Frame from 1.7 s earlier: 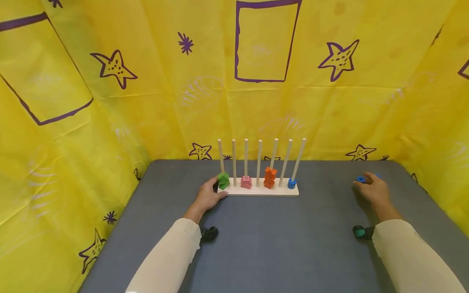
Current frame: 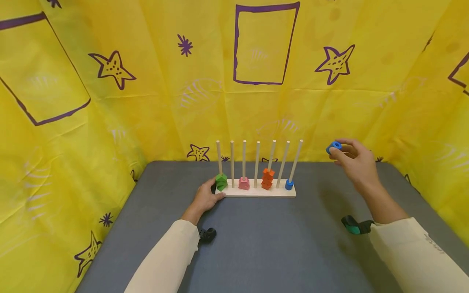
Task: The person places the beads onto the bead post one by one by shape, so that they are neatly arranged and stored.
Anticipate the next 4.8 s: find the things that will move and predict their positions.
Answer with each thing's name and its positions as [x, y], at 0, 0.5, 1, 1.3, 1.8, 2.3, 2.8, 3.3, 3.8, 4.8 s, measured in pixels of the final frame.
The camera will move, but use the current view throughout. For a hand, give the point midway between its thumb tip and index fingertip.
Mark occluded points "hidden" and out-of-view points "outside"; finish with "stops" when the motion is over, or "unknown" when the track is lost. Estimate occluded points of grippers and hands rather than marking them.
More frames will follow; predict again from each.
blue cylindrical bead: [334, 147] [320, 140] [309, 137] [306, 137] [302, 140] [300, 148] [297, 155] [295, 165] [292, 176] [291, 178]
right hand: [332, 145] [319, 137] [308, 133] [304, 134] [299, 137] [296, 145] [294, 154] [292, 164] [290, 175] [313, 167]

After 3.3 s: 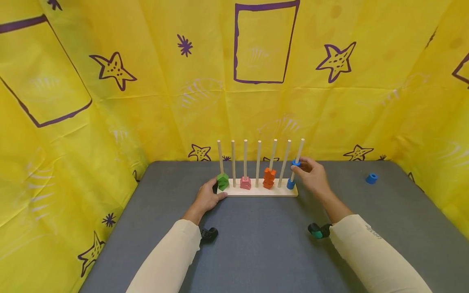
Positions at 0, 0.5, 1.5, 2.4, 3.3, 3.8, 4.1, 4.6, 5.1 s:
blue cylindrical bead: [296, 164] [293, 175] stops
blue cylindrical bead: [372, 178] [372, 178] [372, 178] [372, 178] [372, 177] [363, 179] [363, 179] [363, 168] [351, 155]
right hand: [293, 163] [292, 174] [315, 166] [372, 160] [377, 175] [367, 179] [364, 179] [361, 166] [352, 152]

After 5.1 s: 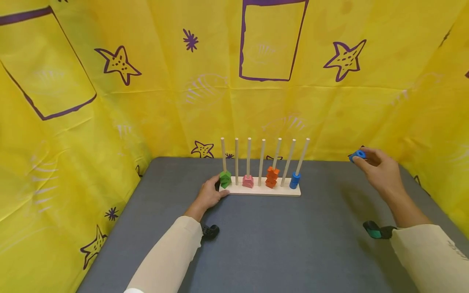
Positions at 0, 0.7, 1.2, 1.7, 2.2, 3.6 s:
blue cylindrical bead: [358, 156] [342, 139] [325, 134] [313, 134] [308, 140] hidden
right hand: [358, 154] [340, 137] [322, 131] [310, 132] [305, 136] unknown

